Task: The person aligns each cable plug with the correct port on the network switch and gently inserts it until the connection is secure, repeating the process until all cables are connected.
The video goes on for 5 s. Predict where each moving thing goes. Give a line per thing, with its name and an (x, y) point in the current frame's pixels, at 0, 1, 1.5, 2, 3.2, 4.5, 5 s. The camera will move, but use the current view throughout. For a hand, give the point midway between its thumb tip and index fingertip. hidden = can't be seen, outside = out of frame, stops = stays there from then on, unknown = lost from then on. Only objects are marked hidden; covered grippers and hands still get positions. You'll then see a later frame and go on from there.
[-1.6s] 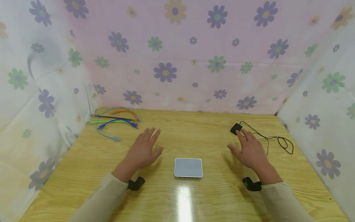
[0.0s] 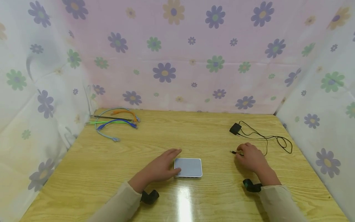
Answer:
left hand: (177, 160) (184, 167) stops
right hand: (233, 153) (232, 152) (229, 152) (223, 152) (210, 159) (202, 165) (202, 166)

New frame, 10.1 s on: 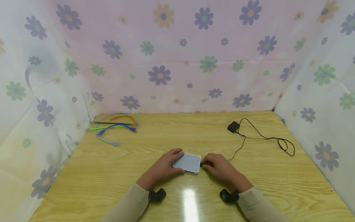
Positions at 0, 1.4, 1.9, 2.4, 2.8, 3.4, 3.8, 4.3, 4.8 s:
white network switch: (186, 162) (190, 155) (186, 154) (186, 152) (186, 151) stops
left hand: (181, 162) (180, 151) (181, 149) (182, 147) (182, 147) (174, 147) (161, 144) (148, 139) (141, 138)
right hand: (198, 166) (188, 163) (183, 163) (181, 160) (180, 158) (180, 155) stops

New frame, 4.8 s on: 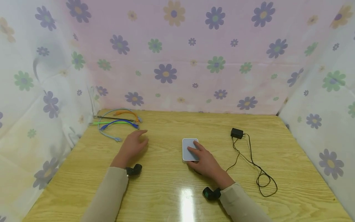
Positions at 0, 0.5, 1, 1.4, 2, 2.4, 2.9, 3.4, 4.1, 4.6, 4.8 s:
dark blue ethernet cable: (119, 121) (119, 121) (119, 121) (119, 121) (120, 121) (120, 123) (122, 125) (123, 125) (124, 122) (132, 128) (137, 131)
left hand: (144, 135) (137, 129) (133, 126) (132, 125) (132, 124) (133, 126) (135, 130) (137, 131) (139, 129) (146, 131) (151, 132)

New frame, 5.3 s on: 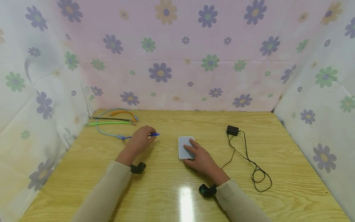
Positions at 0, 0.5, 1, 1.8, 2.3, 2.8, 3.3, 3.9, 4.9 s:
dark blue ethernet cable: (139, 136) (145, 143) (149, 148) (153, 151) (155, 152) stops
left hand: (153, 136) (158, 144) (163, 150) (168, 154) stops

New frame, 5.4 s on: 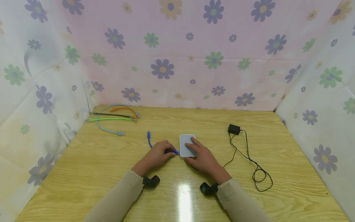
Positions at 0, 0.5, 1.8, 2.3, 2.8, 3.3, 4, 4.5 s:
left hand: (172, 153) (174, 154) (176, 154) (176, 153) (175, 153) (166, 145) (152, 134) (144, 128)

